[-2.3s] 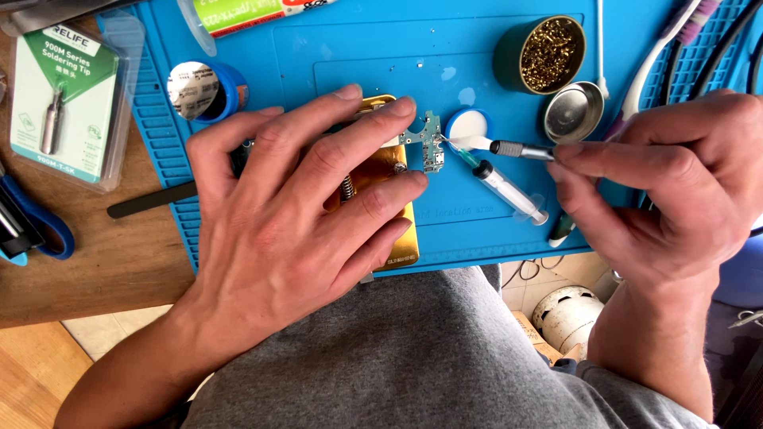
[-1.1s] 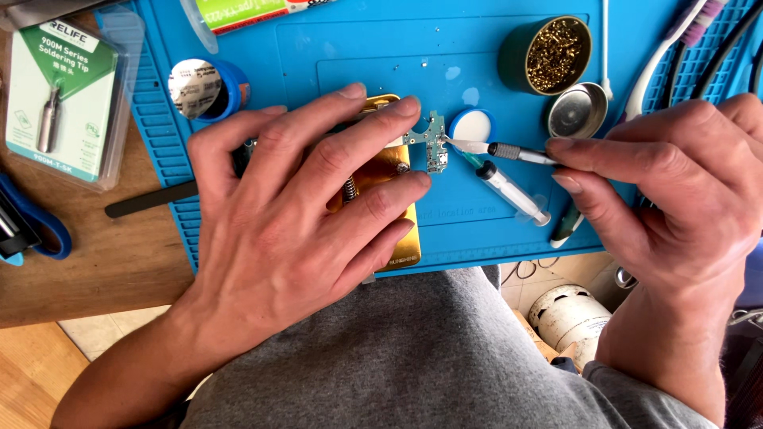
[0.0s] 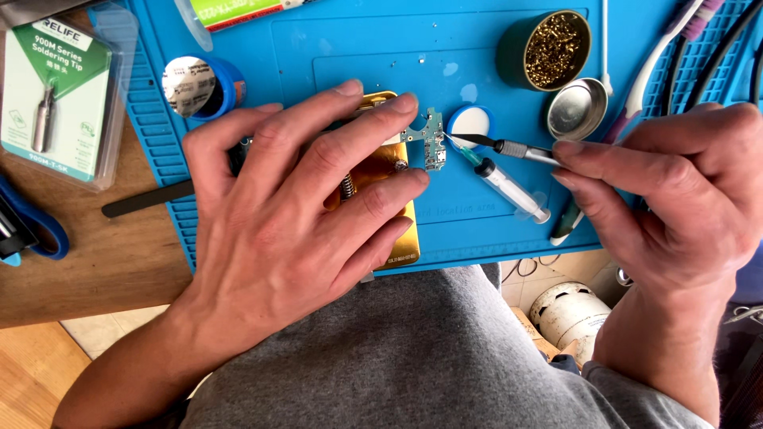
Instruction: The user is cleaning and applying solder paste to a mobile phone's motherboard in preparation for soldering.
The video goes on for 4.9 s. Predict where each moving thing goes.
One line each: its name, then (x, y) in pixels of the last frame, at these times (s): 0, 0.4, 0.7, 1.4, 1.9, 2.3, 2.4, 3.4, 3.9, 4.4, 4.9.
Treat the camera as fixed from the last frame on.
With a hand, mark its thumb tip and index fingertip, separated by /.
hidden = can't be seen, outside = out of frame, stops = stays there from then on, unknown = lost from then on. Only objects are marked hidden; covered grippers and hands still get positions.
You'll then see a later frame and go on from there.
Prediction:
craft knife with dark metal handle: (548, 157) (539, 156) (540, 159) (541, 156) (543, 156) (544, 157) (544, 156) (544, 157) (547, 156) (582, 156) (682, 139)
left hand: (400, 184)/(413, 183) (397, 186)/(411, 183) (399, 185)/(412, 184) (397, 186)/(413, 182) (396, 187)/(411, 183) (396, 186)/(409, 183) (397, 186)/(410, 184) (396, 184)/(412, 183) (396, 185)/(411, 183) (400, 188)/(415, 184) (396, 230)/(395, 227)
right hand: (558, 167)/(575, 137) (551, 163)/(562, 143) (556, 161)/(564, 144) (556, 160)/(566, 139) (561, 169)/(561, 130) (566, 169)/(562, 132) (565, 167)/(562, 131) (564, 167)/(563, 132) (567, 166)/(567, 131) (610, 168)/(606, 130) (737, 170)/(667, 155)

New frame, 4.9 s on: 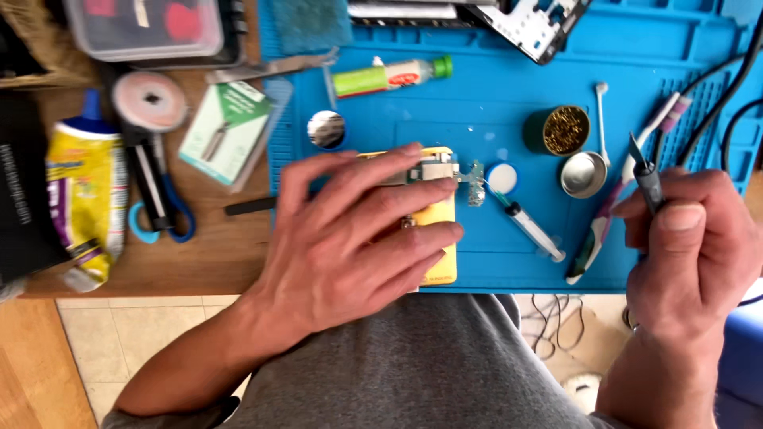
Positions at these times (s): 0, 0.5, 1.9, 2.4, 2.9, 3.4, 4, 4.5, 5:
craft knife with dark metal handle: (652, 193) (579, 192) (582, 211) (583, 214) (449, 205) (469, 252) (509, 285) (510, 278) (494, 245)
clear syringe with green needle hub: (533, 230) (533, 230) (533, 230) (535, 228) (537, 226) (671, 233) (737, 260) (757, 256) (757, 267)
left hand: (449, 232)/(451, 225) (326, 151)/(315, 109) (412, 246)/(395, 253) (559, 286)/(527, 257) (433, 247)/(447, 239) (459, 292)/(471, 276) (491, 330)/(502, 310) (489, 327)/(490, 302) (471, 293)/(462, 269)
right hand: (686, 211)/(646, 207) (590, 210)/(593, 198) (604, 227)/(585, 230) (559, 238)/(576, 244) (535, 247)/(587, 230) (662, 252)/(689, 231) outside outside outside

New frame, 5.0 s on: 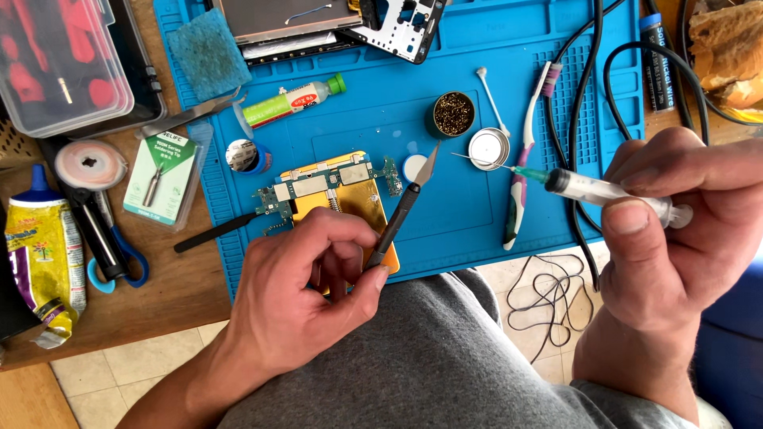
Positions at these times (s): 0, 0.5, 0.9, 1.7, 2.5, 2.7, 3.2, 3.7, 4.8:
craft knife with dark metal handle: (393, 226) (395, 227) (393, 227) (385, 218) (384, 222) (380, 218) (377, 219) (395, 217) (398, 221)
clear syringe with green needle hub: (602, 193) (591, 191) (587, 193) (522, 220) (466, 228) stops
white cotton swab: (492, 101) (492, 101) (492, 101) (492, 101) (490, 101) (491, 102) (521, 83) (487, 171) (509, 167)
left hand: (385, 273)/(367, 253) (384, 274)/(366, 255) (381, 272)/(366, 253) (374, 258)/(361, 239) (372, 259)/(362, 239) (365, 253)/(357, 236) (366, 256)/(354, 236) (382, 255)/(372, 238) (386, 257)/(375, 241)
right hand: (626, 207)/(652, 183) (609, 202)/(644, 178) (608, 201)/(641, 177) (519, 230)/(550, 229) (496, 103)/(511, 95) (503, 103)/(512, 100) (530, 109)/(541, 92) (499, 179)/(514, 172) (512, 170)/(531, 165)

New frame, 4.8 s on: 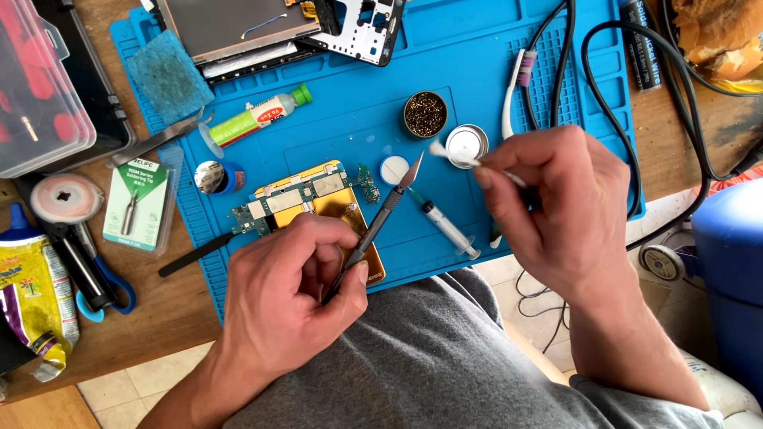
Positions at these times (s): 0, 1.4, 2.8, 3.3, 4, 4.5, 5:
craft knife with dark metal handle: (372, 230) (380, 239) (382, 239) (378, 238) (285, 219) (325, 181) (355, 205)
white cotton swab: (479, 166) (467, 167) (461, 186) (478, 155) (469, 98) stops
left hand: (362, 267)/(349, 253) (359, 275)/(369, 272) (358, 270)/(371, 271) (352, 273)/(368, 271) (305, 274)/(296, 256) (288, 262)/(302, 231) (116, 107)/(166, 58)
right hand: (484, 168)/(503, 161) (475, 174)/(489, 171) (467, 187)/(476, 185) (486, 158)/(499, 160) (345, 271)/(366, 249) (357, 239)/(384, 251) (398, 233)/(407, 249)

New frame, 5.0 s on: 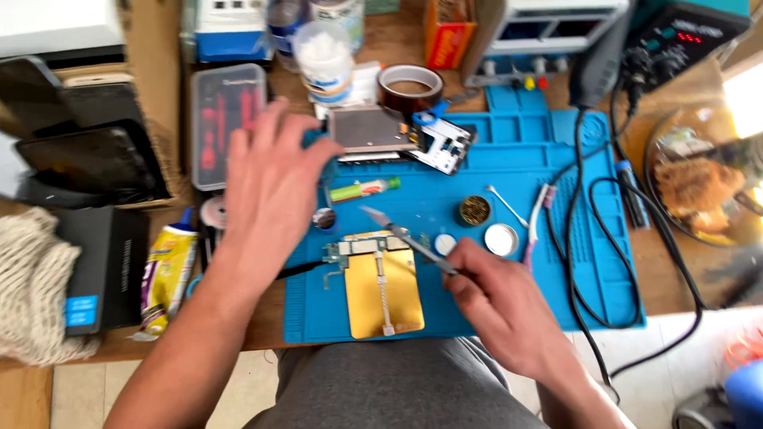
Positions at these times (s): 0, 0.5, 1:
craft knife with dark metal handle: (427, 253) (437, 254) (563, 230)
left hand: (300, 165)/(337, 147) (303, 168)/(322, 151) (318, 172)/(329, 148)
right hand: (454, 277)/(457, 293) (455, 271)/(463, 289) (574, 251)/(558, 265)

